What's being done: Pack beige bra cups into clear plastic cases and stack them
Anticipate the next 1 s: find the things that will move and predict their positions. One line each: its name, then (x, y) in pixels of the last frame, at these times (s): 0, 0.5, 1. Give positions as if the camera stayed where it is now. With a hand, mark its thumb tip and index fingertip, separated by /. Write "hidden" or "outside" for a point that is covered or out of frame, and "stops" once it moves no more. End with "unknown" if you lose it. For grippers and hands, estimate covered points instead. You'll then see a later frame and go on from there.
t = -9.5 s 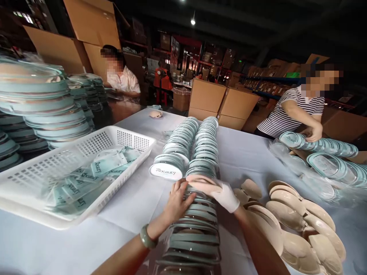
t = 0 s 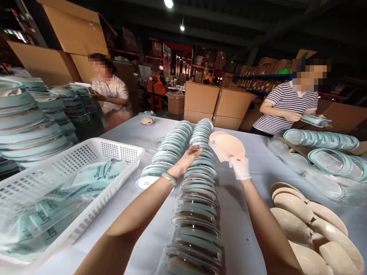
left hand: (204, 151)/(203, 148) (203, 167)/(198, 158) (200, 165)/(195, 156)
right hand: (227, 160)/(224, 164) (206, 166)/(212, 170) (213, 166)/(213, 164)

